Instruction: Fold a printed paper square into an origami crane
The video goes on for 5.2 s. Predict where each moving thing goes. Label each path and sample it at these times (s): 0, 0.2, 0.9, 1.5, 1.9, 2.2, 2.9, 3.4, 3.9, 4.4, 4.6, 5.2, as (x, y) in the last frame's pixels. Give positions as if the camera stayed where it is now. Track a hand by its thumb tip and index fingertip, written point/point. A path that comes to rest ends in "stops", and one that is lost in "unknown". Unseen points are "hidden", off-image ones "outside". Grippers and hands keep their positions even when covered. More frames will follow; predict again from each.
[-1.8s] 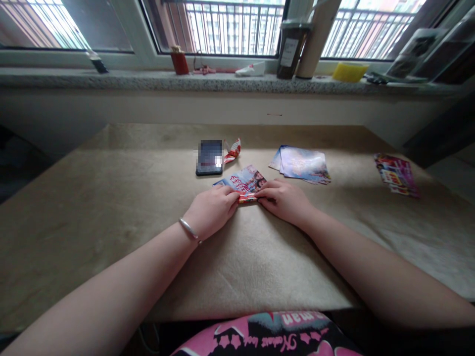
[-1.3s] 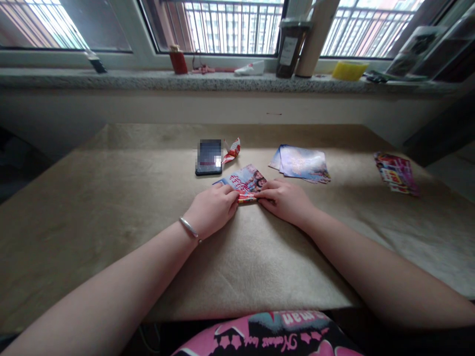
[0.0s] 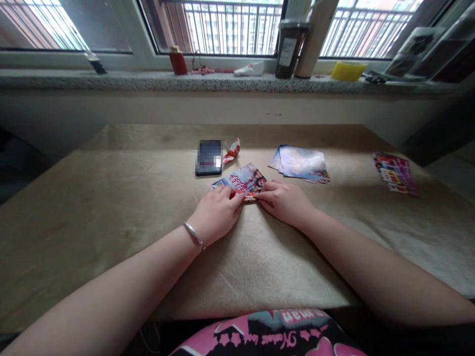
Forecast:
left hand: (240, 205)/(244, 197) (240, 205)/(244, 197) (246, 208)/(251, 196) (248, 211)/(252, 196) (249, 213)/(255, 197) (250, 212)/(254, 197) (249, 218)/(255, 198) (244, 217)/(256, 202) stops
right hand: (259, 200)/(254, 200) (258, 200)/(254, 200) (261, 199)/(257, 200) (261, 200)/(257, 200) (262, 199)/(257, 199) (261, 199)/(257, 199) (262, 202)/(254, 204) (262, 203)/(254, 204) (263, 203)/(258, 206) (270, 201)/(266, 205) (271, 200)/(267, 205) (280, 199)/(277, 204)

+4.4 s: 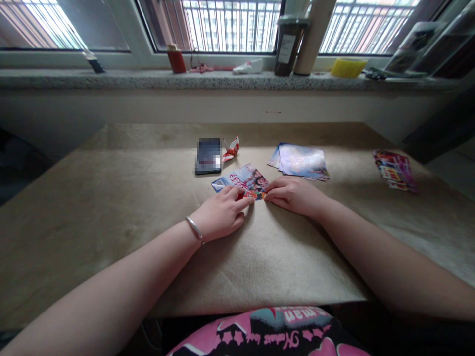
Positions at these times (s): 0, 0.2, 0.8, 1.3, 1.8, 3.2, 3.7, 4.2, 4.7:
left hand: (244, 213)/(255, 201) (244, 212)/(255, 201) (244, 212)/(255, 201) (245, 212)/(254, 201) (245, 212)/(254, 202) (247, 210)/(255, 199) (243, 210)/(247, 202) (235, 206)/(238, 206) (229, 206)/(233, 208)
right hand: (269, 199)/(265, 203) (270, 198)/(266, 203) (279, 197)/(277, 202) (289, 195)/(286, 201) (289, 194)/(287, 199) (266, 200)/(258, 202) stops

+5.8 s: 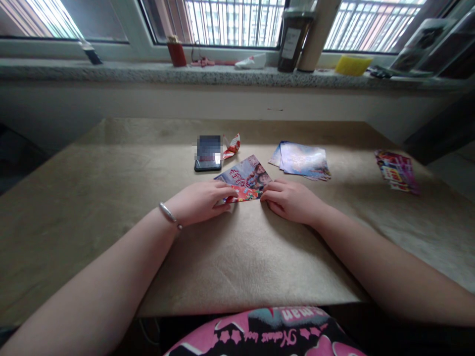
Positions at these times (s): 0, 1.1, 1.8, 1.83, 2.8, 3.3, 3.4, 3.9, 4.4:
colorful printed paper square: (246, 179) (250, 182) (252, 184) (252, 184) (252, 181) (257, 186) (259, 192) (256, 197) (251, 194)
left hand: (230, 206)/(237, 201) (232, 202)/(238, 204) (228, 200)/(232, 205) (228, 200)/(232, 205) (229, 199)/(233, 200) (235, 205)/(245, 201) (234, 205)/(242, 205) (237, 201)/(240, 203) (240, 209)/(238, 182)
right hand: (268, 201)/(261, 202) (276, 198)/(265, 202) (292, 194)/(279, 202) (292, 194)/(280, 202) (291, 185)/(285, 187) (276, 189)/(267, 182) (276, 190)/(267, 182) (273, 198)/(266, 185) (270, 207)/(262, 192)

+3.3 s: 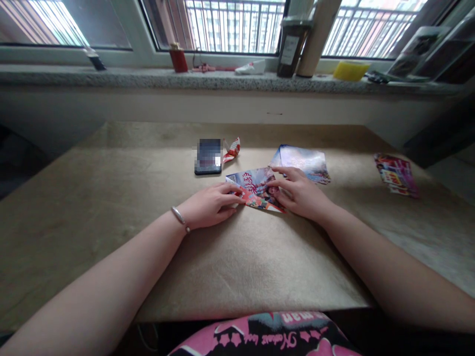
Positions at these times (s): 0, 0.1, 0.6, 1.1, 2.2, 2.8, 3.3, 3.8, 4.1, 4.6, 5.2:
colorful printed paper square: (257, 190) (259, 196) (256, 201) (251, 198) (257, 190) (261, 189) (267, 188) stops
left hand: (235, 209)/(245, 205) (234, 209)/(243, 208) (238, 205)/(240, 207) (240, 213)/(239, 185) (241, 210)/(249, 194) (242, 204)/(245, 206) (243, 215)/(253, 204) (245, 214)/(252, 206) (243, 214)/(252, 205) (242, 213)/(251, 205) (239, 213)/(250, 205)
right hand: (276, 193)/(267, 186) (276, 194)/(267, 186) (273, 202)/(266, 189) (270, 210)/(262, 196) (273, 208)/(266, 208) (274, 194)/(277, 200) (276, 189)/(279, 192) (272, 185)/(277, 189) (274, 185)/(278, 187) (275, 184)/(278, 187) (278, 185)/(278, 180)

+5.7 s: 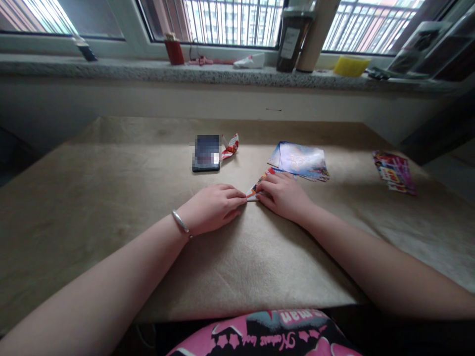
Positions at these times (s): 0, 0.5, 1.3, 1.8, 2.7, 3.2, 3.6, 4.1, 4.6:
left hand: (240, 211)/(249, 203) (242, 208)/(244, 206) (243, 208)/(249, 203) (242, 207)/(246, 204) (228, 207)/(238, 207) (237, 210)/(251, 202) (237, 212)/(246, 205) (237, 209)/(244, 206) (237, 208)/(242, 205)
right hand: (257, 195)/(258, 194) (257, 194)/(259, 194) (256, 194)/(259, 194) (255, 194)/(259, 195) (256, 195)/(259, 194) (257, 195)/(259, 194) (257, 200)/(256, 201) (253, 203)/(245, 204) (259, 202)/(250, 202)

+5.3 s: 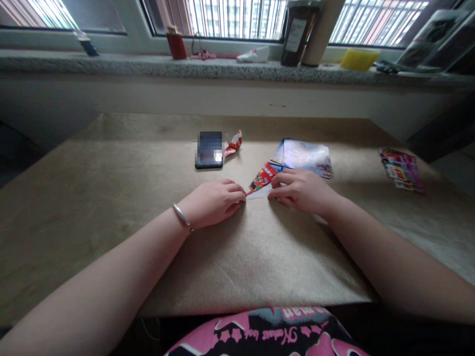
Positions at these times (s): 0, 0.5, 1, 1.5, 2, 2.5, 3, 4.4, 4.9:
colorful printed paper square: (266, 180) (266, 181) (259, 177) (259, 179) (259, 179) (261, 180) (263, 180) (257, 183) (254, 191)
left hand: (240, 204)/(245, 204) (241, 203)/(240, 204) (243, 206)/(250, 200) (239, 203)/(242, 202) (237, 201)/(236, 203) (234, 199)/(230, 204) (231, 200)/(226, 205) (238, 201)/(248, 188) (245, 213)/(251, 202)
right hand: (276, 194)/(269, 200) (281, 196)/(273, 200) (266, 198)/(258, 197) (274, 197)/(261, 198) (282, 193)/(265, 197) (292, 191)/(274, 197) (296, 189)/(282, 197) (274, 190)/(265, 185) (272, 187)/(262, 179)

